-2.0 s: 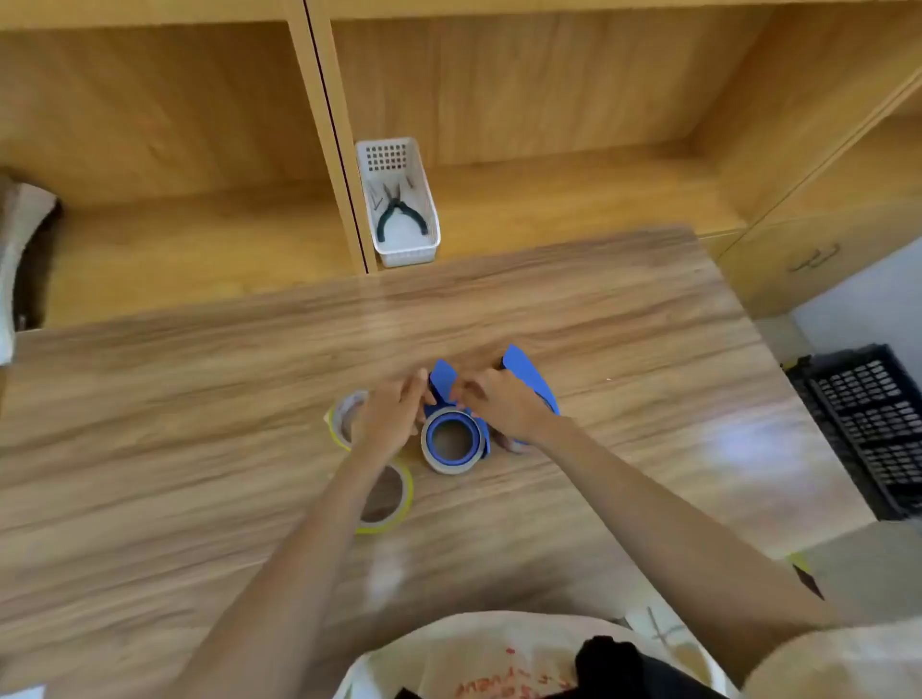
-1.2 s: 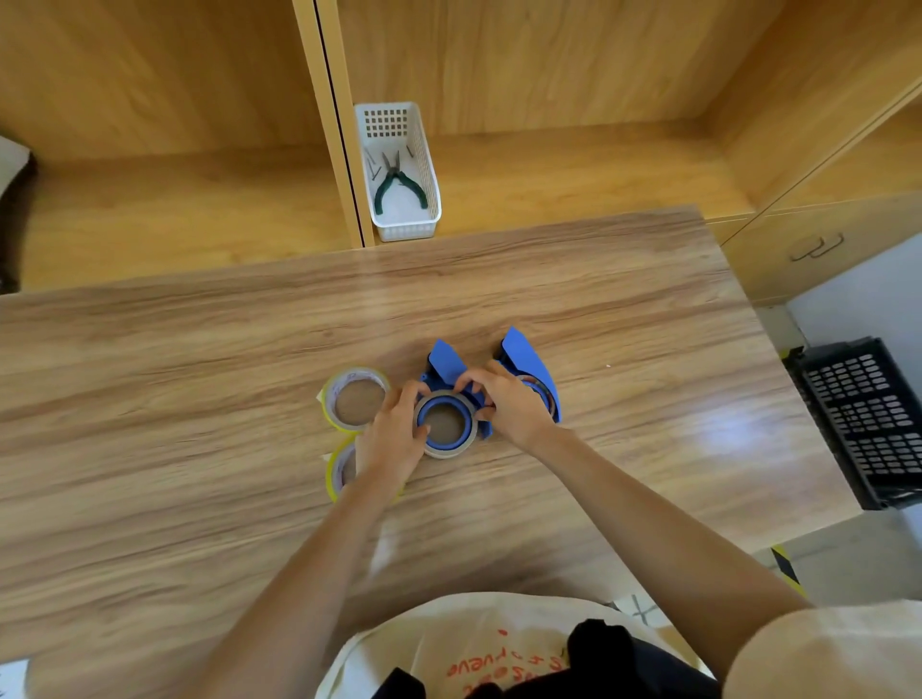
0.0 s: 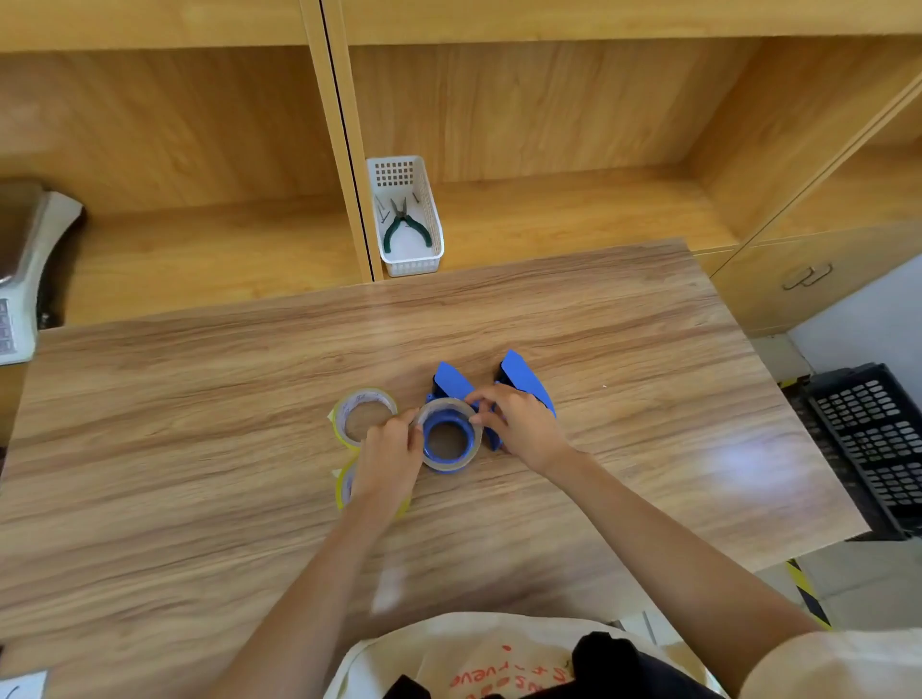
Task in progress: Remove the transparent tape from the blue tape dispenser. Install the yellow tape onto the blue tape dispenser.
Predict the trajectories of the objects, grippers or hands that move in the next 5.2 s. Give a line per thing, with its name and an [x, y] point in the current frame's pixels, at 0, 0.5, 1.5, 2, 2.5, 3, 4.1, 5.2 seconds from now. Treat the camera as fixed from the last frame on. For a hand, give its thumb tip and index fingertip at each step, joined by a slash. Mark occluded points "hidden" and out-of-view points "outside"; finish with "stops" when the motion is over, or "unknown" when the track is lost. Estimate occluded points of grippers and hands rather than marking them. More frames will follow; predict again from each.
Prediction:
transparent tape roll: [448, 435] [438, 508] [426, 565] stops
transparent tape roll with red print: [524, 422] [524, 422] [524, 422] [524, 422] [532, 423] [531, 426] [447, 487] [424, 573]
left hand: [414, 421]/[419, 418] [410, 500]/[411, 489] [401, 529]/[398, 540] [509, 446]/[493, 396] [541, 445]/[508, 388] [544, 448]/[513, 390] [478, 520]/[422, 457] [349, 491]/[329, 507]
right hand: [472, 416]/[468, 406] [464, 494]/[464, 478] [458, 518]/[448, 519] [554, 420]/[546, 381] [563, 418]/[544, 375] [569, 409]/[560, 391] [472, 456]/[465, 445] [433, 498]/[393, 480]

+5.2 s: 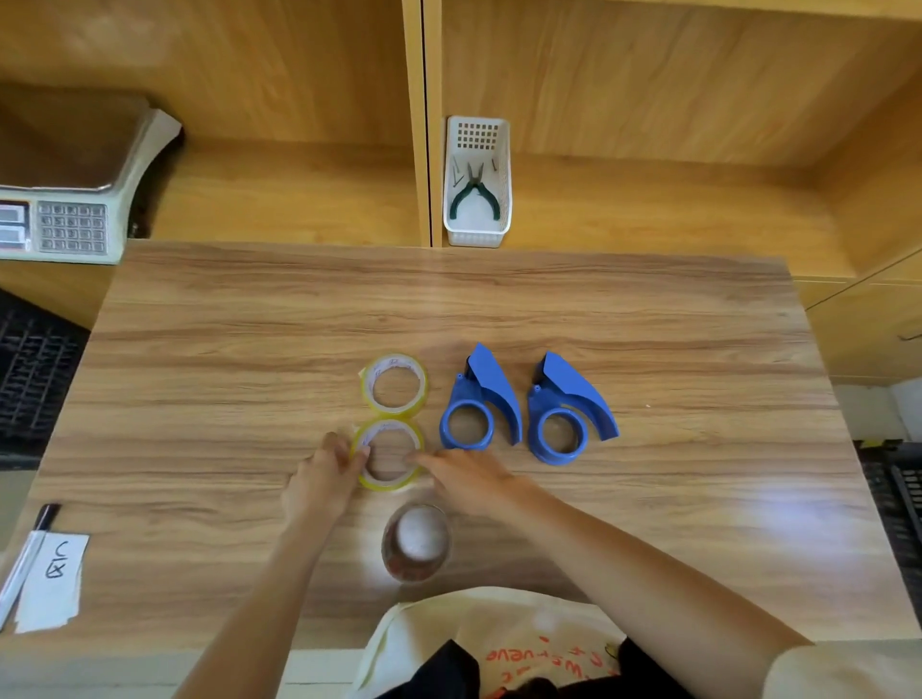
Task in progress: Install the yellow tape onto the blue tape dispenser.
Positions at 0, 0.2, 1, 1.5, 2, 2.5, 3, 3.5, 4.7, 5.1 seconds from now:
yellow tape roll: [389, 453] [388, 455] [469, 420] stops
yellow tape roll: [395, 385] [395, 385] [395, 385] [395, 385] [395, 385] [395, 385] [394, 384] [413, 357] [579, 430] [587, 427]
left hand: [364, 450]/[343, 460] [362, 452]/[345, 462] [443, 418]/[423, 420] [447, 425]/[429, 434] [446, 425]/[433, 441] [447, 418]/[440, 441] [380, 387]/[363, 395] [395, 383]/[381, 383] [551, 443]/[525, 446] [559, 430]/[543, 465]
right hand: [441, 477]/[407, 450] [443, 471]/[410, 454] [516, 422]/[496, 424] [515, 431]/[490, 411] [532, 413]/[516, 398] [526, 404]/[511, 375] [450, 402]/[423, 387] [439, 372]/[444, 359] [600, 450]/[595, 433] [604, 402]/[603, 382]

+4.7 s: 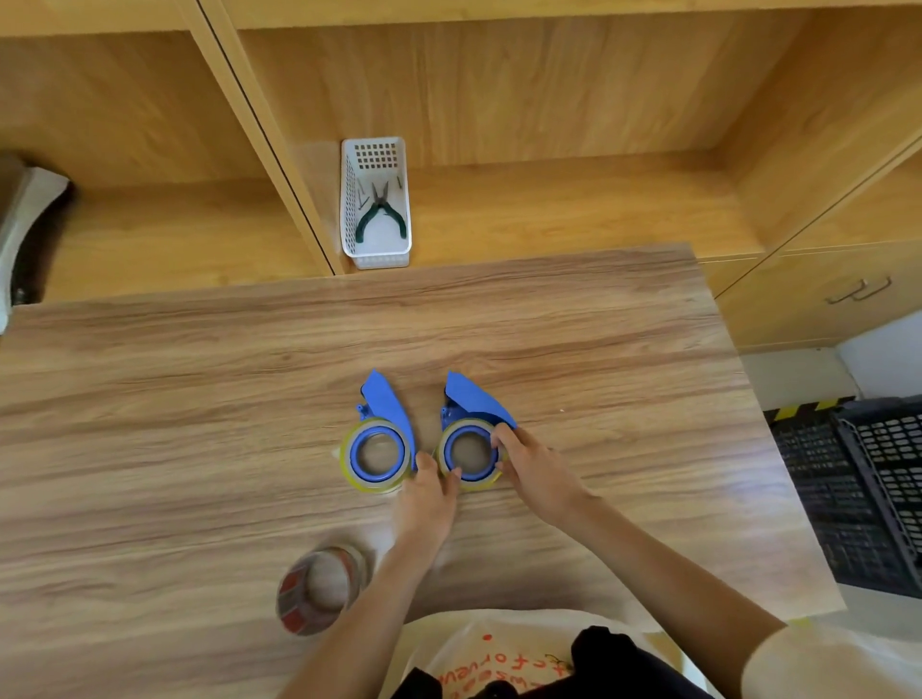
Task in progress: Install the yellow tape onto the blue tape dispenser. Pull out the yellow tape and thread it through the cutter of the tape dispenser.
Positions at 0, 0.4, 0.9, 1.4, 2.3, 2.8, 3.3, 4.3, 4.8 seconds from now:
blue tape dispenser: [383, 418] [383, 418] [383, 418] [378, 416] [360, 399] [365, 420] [362, 415] [367, 426] [381, 441]
yellow tape roll: [376, 455] [376, 455] [376, 455] [381, 455] [366, 443] [368, 470] [361, 468] [377, 474] [390, 489]
left hand: [456, 466]/[433, 472] [461, 452]/[451, 489] [461, 454]/[453, 491] [353, 430]/[357, 439] [342, 466]/[358, 450] [357, 450]/[375, 460] [355, 434]/[367, 441] [380, 434]/[394, 426] [393, 476]/[400, 453]
right hand: [505, 466]/[498, 450] [503, 417]/[505, 395] [501, 427]/[503, 408] [398, 433]/[385, 383] [384, 422]/[401, 338] [412, 423]/[386, 359] [397, 414]/[390, 388] [398, 412]/[401, 415] [413, 394]/[411, 400]

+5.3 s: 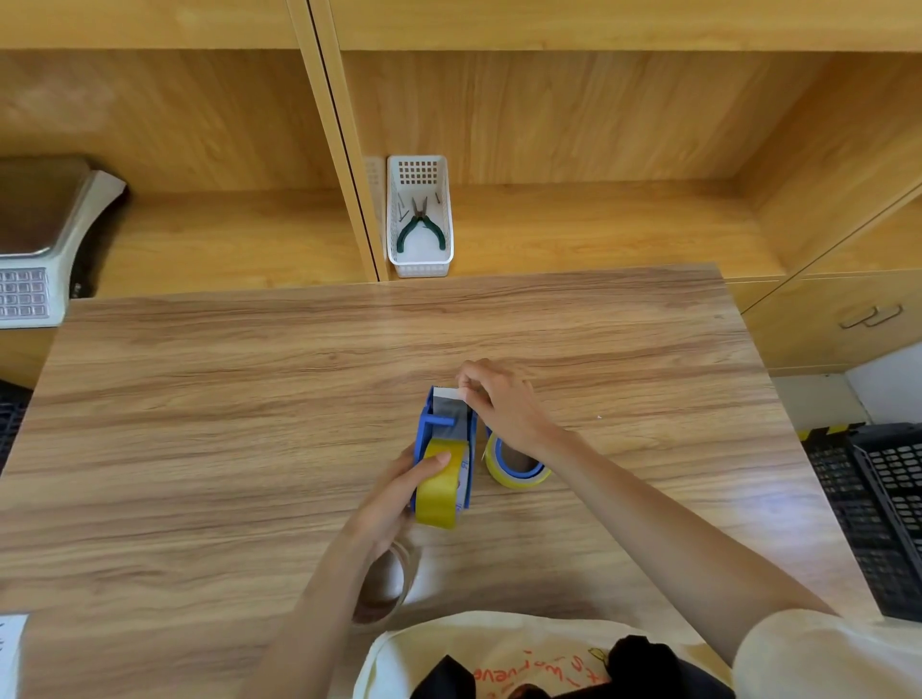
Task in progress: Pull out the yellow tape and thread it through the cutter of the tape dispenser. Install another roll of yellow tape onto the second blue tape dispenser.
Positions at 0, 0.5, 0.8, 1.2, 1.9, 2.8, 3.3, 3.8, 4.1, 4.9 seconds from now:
blue tape dispenser: [447, 431] [444, 428] [449, 428] [452, 426] [458, 428] [451, 421] [438, 416] [437, 408] [418, 409] [411, 411]
yellow tape roll: [442, 483] [440, 480] [445, 482] [445, 481] [449, 480] [436, 473] [430, 466] [427, 451] [411, 448] [404, 449]
left hand: [452, 457]/[454, 441] [445, 435]/[454, 441] [447, 446]/[455, 447] [448, 432]/[459, 443] [453, 438]/[462, 446] [438, 444]/[438, 442] [420, 434]/[434, 435] [401, 429]/[409, 438] [411, 447]/[390, 438] [396, 460]/[380, 432]
right hand: [470, 390]/[466, 395] [467, 385]/[464, 388] [470, 377]/[467, 385] [472, 370]/[472, 379] [481, 358]/[482, 370] [481, 396]/[469, 390] [469, 394]/[456, 393] [427, 404]/[447, 389] [409, 408]/[435, 390] [404, 409]/[426, 385]

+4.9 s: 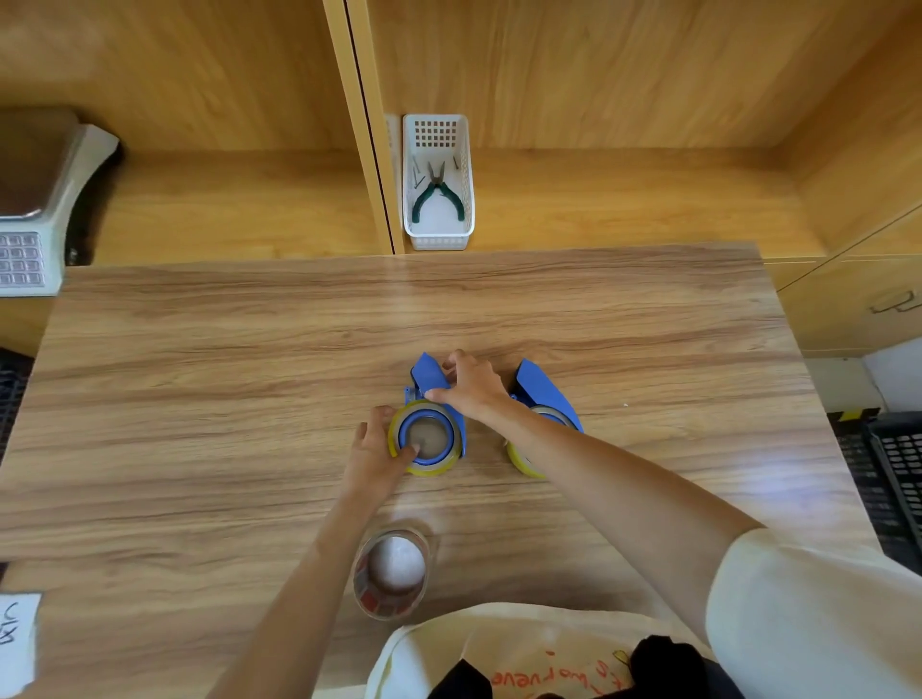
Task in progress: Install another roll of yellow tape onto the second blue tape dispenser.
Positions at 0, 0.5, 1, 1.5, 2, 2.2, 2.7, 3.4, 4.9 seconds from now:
blue tape dispenser: [543, 401] [554, 418] [557, 411] [554, 397] [540, 406] [529, 411] [510, 404] [508, 396] [527, 407]
yellow tape roll: [537, 447] [542, 443] [540, 442] [502, 420] [493, 436] [486, 447] [486, 447] [492, 438] [499, 442]
left hand: [415, 446]/[397, 417] [394, 429]/[402, 410] [485, 452]/[491, 437] [509, 412]/[509, 408] [510, 434]/[520, 429] [494, 422]/[514, 431] [493, 409]/[474, 424] [497, 409]/[482, 429] [509, 393]/[508, 394]
right hand: [423, 393]/[445, 368] [524, 379]/[525, 337] [550, 413]/[537, 354] [525, 410]/[538, 337] [519, 408]/[514, 357] [514, 418]/[511, 388] [493, 397]/[497, 393] [498, 378]/[504, 382] [516, 342]/[511, 344]

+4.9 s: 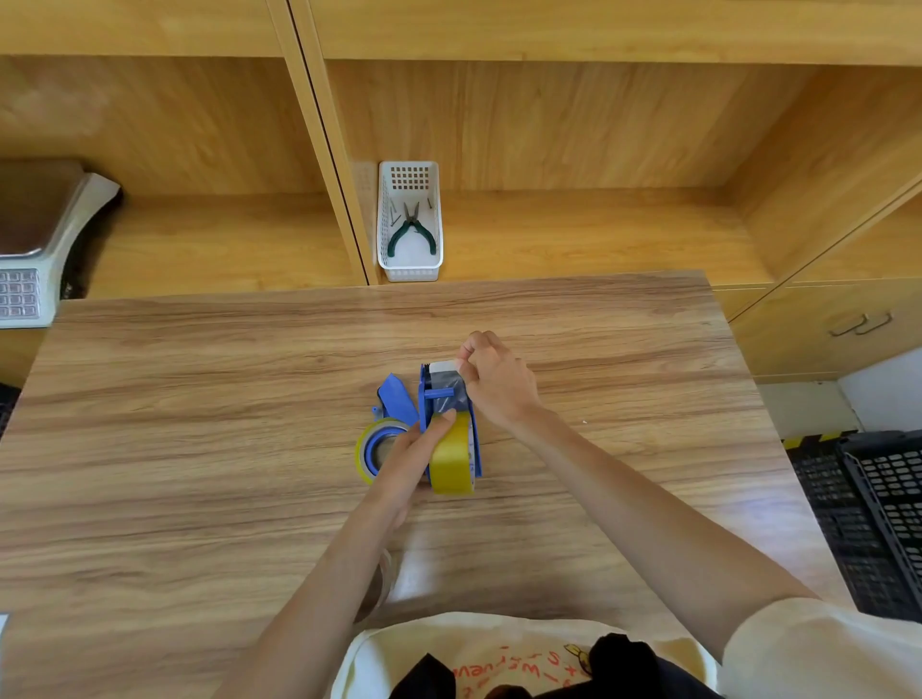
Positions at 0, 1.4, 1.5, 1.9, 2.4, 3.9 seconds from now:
blue tape dispenser: [449, 406] [461, 424] [459, 424] [464, 425] [465, 420] [453, 389]
yellow tape roll: [452, 453] [460, 474] [457, 475] [463, 477] [461, 473] [455, 434]
left hand: [455, 404]/[462, 409] [472, 457]/[476, 456] [470, 459]/[473, 456] [467, 471]/[478, 458] [462, 442]/[473, 449] [446, 403]/[461, 403]
right hand: [468, 360]/[463, 362] [479, 347]/[482, 354] [473, 354]/[474, 361] [481, 353]/[479, 362] [483, 338]/[481, 347] [457, 366]/[455, 380]

